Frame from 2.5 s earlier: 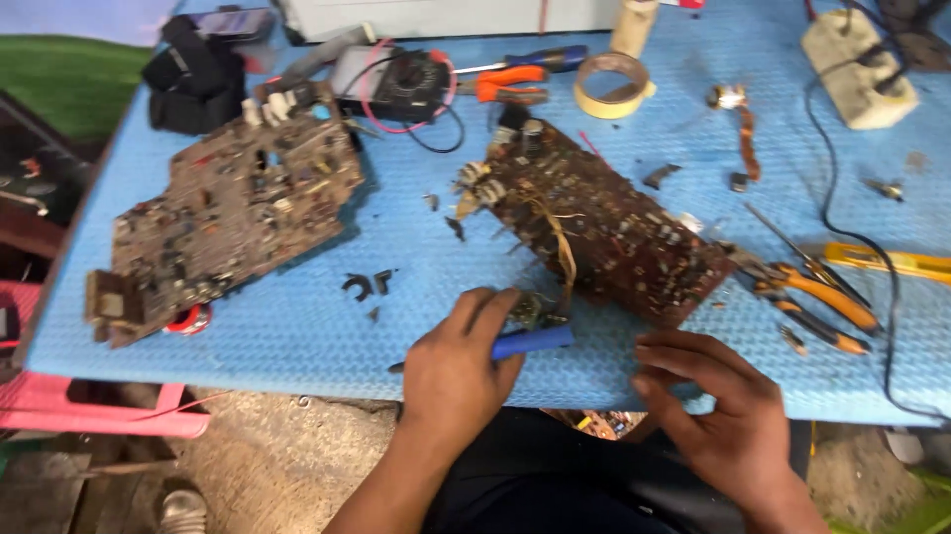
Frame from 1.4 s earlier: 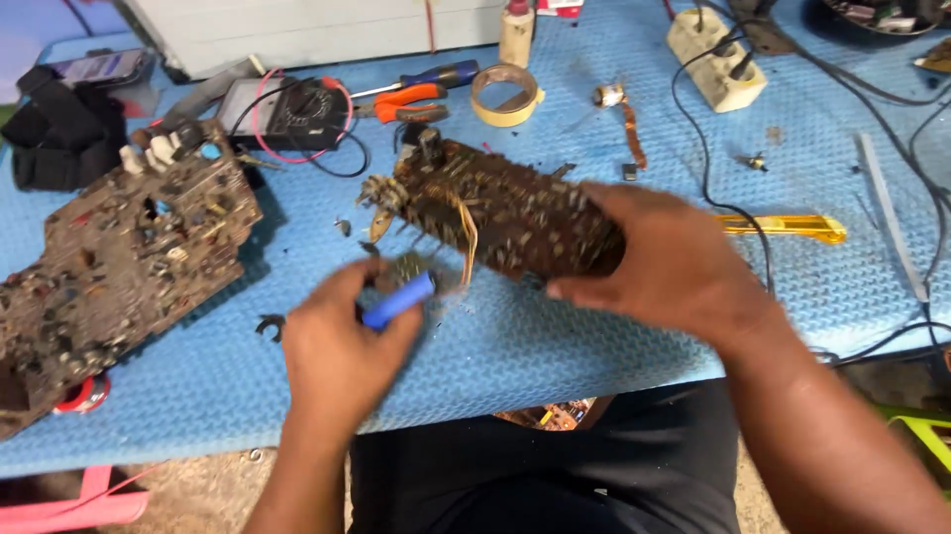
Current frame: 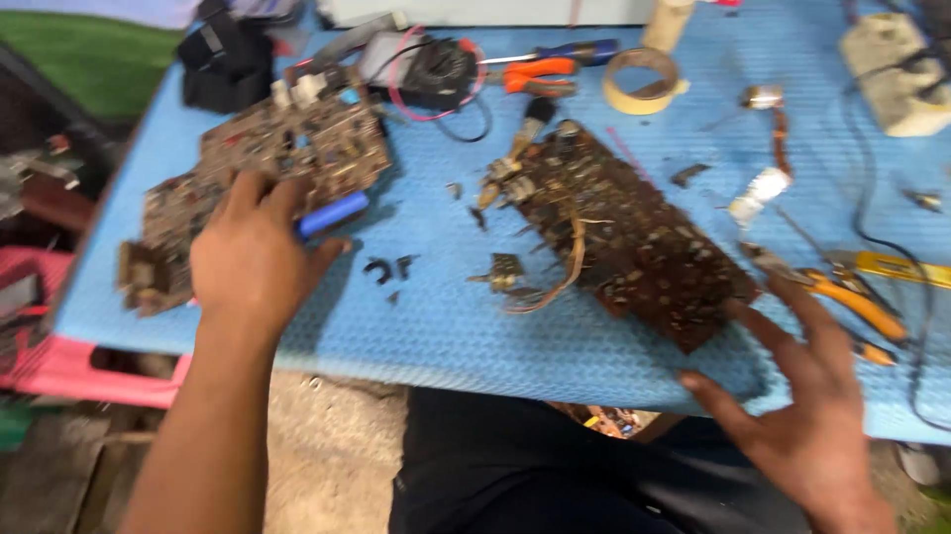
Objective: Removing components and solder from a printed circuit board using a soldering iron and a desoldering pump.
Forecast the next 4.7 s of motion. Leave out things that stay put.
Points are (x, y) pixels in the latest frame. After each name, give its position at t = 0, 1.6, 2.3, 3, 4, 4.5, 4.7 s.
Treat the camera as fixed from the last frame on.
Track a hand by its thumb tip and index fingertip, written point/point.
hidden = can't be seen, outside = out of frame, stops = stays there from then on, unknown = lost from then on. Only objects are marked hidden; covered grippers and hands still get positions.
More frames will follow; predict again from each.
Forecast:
blue desoldering pump: (321, 220) (286, 196) (290, 250) hidden (478, 269) (493, 308) (518, 323)
large light brown circuit board: (260, 185) (307, 119) (281, 174) stops
metal potentiometer with wires: (504, 273) (504, 273) (504, 273) (504, 273) (517, 278) (558, 319) (584, 338)
left hand: (346, 250)/(309, 192) (308, 203)/(312, 181) (354, 247)/(351, 249) unknown
right hand: (691, 381)/(734, 304) (581, 339)/(553, 298) outside (704, 373)/(702, 361) (681, 382)/(686, 346) (573, 378)/(611, 321) (597, 386)/(631, 323)

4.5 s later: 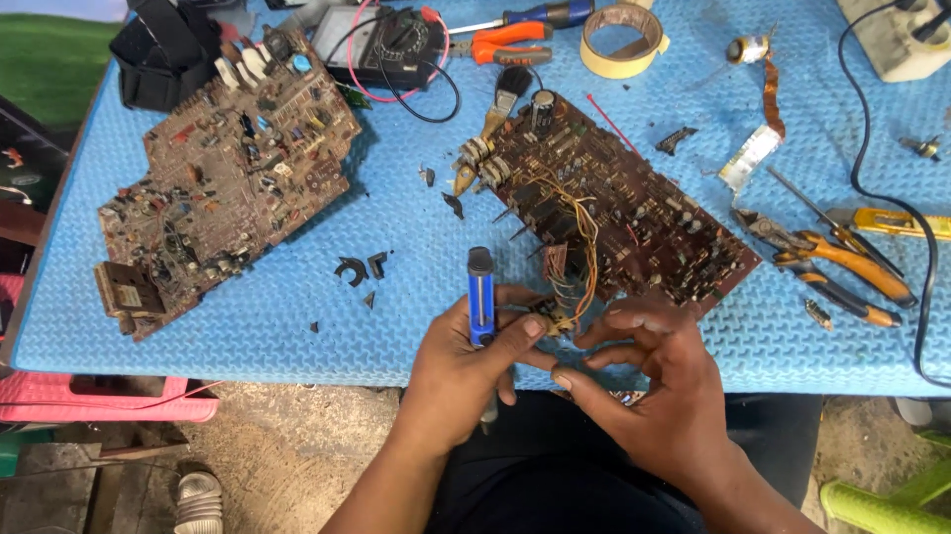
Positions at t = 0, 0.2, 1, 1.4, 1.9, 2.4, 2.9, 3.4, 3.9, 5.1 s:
blue desoldering pump: (481, 311) (510, 325) (508, 327) (539, 333) (538, 333) (544, 335) (538, 334) stops
metal potentiometer with wires: (553, 316) (582, 333) (595, 326) (615, 322) (616, 326) (624, 330) (619, 329) (614, 328) (608, 326) (601, 338)
left hand: (540, 323)/(538, 304) (564, 337)/(559, 319) (571, 335)/(558, 296) (599, 341)/(597, 336) (597, 343)/(598, 328) (607, 346)/(607, 338) (604, 345)/(601, 334) (593, 341)/(598, 333) (589, 340)/(592, 329) (581, 342)/(593, 343)
right hand: (574, 378)/(610, 316) (599, 382)/(631, 314) (620, 375)/(640, 326) (634, 375)/(618, 356) (649, 362)/(609, 374) (652, 357)/(619, 384) (656, 354)/(610, 371) (649, 352)/(601, 375) (611, 377)/(615, 353) (610, 386)/(600, 397)

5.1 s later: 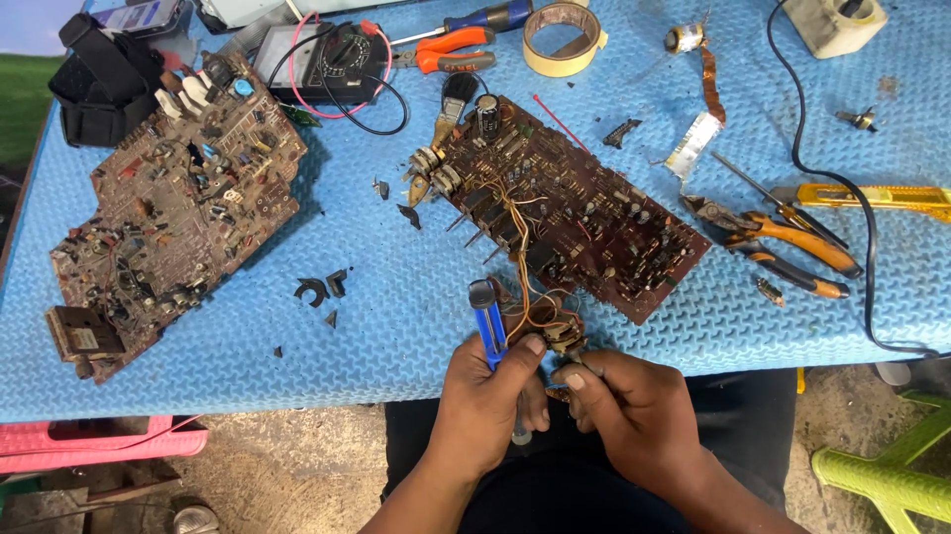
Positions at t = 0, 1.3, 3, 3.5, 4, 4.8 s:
blue desoldering pump: (492, 335) (471, 342) (426, 294) (421, 298) (459, 335) (483, 305)
metal potentiometer with wires: (562, 334) (542, 334) (464, 324) (466, 328) (477, 296) (508, 294)
orange-handled soldering iron: hidden hidden hidden hidden (838, 251) (733, 338)
left hand: (539, 340)/(553, 340) (518, 338)/(522, 302) (445, 305)/(454, 297) (453, 308)/(443, 309) (480, 338)/(477, 303) (508, 309)/(501, 294)
right hand: (573, 381)/(565, 393) (594, 318)/(580, 317) unknown

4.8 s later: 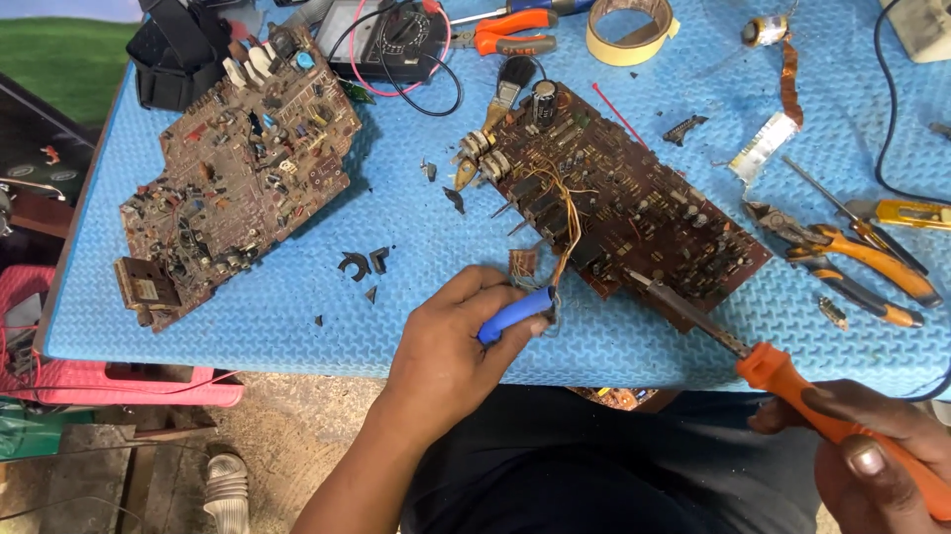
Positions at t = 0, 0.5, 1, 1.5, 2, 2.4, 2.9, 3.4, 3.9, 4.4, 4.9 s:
blue desoldering pump: (511, 317) (499, 296) (521, 300) (523, 298) (518, 294) (522, 292) (521, 286) (520, 285) (519, 283) (519, 277) (518, 275)
orange-handled soldering iron: (780, 377) (747, 395) (700, 408) (694, 406) (687, 396) (700, 392) (686, 392) (680, 397) (682, 396) (687, 391) (686, 384)
left hand: (537, 325)/(531, 307) (512, 300)/(525, 290) (528, 308)/(530, 311) (522, 312)/(526, 316) (524, 305)/(522, 313) (528, 306)/(522, 316) (525, 300)/(517, 313) (525, 299)/(522, 306) (527, 296)/(522, 305) stops
right hand: (854, 435)/(819, 381) (818, 454)/(787, 401) (752, 450)/(731, 395) (749, 448)/(726, 396) (738, 439)/(723, 392) (758, 432)/(738, 383) (726, 447)/(723, 394) (710, 449)/(711, 402) (716, 447)/(716, 399) (721, 447)/(722, 396) (721, 442)/(718, 389)

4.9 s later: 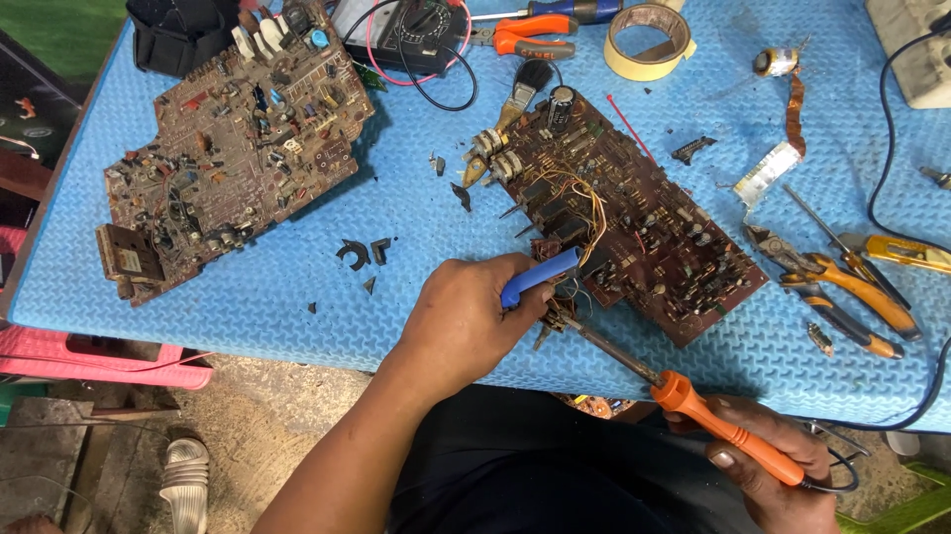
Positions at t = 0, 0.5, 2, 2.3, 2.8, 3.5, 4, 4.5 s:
orange-handled soldering iron: (682, 398) (693, 399) (674, 405) (678, 407) (676, 407) outside outside hidden
right hand: (713, 456)/(713, 405) (729, 457)/(728, 403) (700, 457)/(703, 412) (699, 461)/(705, 414) (696, 464)/(703, 417) outside outside outside

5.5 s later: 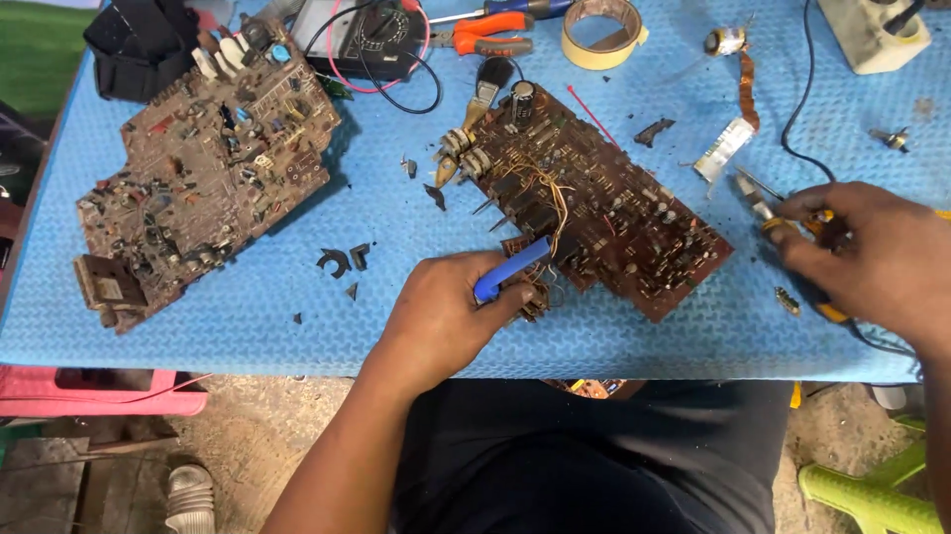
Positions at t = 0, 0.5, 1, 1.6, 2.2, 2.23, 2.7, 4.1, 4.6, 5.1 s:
blue desoldering pump: (507, 270) (499, 267) (498, 268) (510, 278) (535, 288) (537, 288) (540, 290) (541, 289) (480, 281) (531, 299)
metal potentiometer with wires: (532, 300) (534, 290) (536, 295) (537, 301) (555, 309) (556, 309) (560, 311) (556, 312) (539, 300) hidden
orange and black cutting pliers: (795, 245) (840, 199) (632, 318) (615, 309) (619, 304) (620, 304) (622, 307) (617, 311) (615, 306) (654, 304)
left hand: (526, 289)/(511, 305) (521, 286)/(511, 292) (519, 287)/(509, 292) (518, 299)/(519, 281) (516, 311)/(534, 281) (514, 313)/(535, 282) (509, 321)/(536, 283) (510, 317)/(534, 281) (517, 302)/(499, 264) (539, 325)/(527, 288)
right hand: (783, 234)/(789, 215) (851, 189)/(837, 157) (675, 340)/(627, 284) (668, 323)/(608, 278) (664, 312)/(589, 279) (664, 313)/(592, 281) (652, 328)/(588, 281) (659, 330)/(584, 285) (625, 328)/(591, 279) (659, 339)/(630, 297)

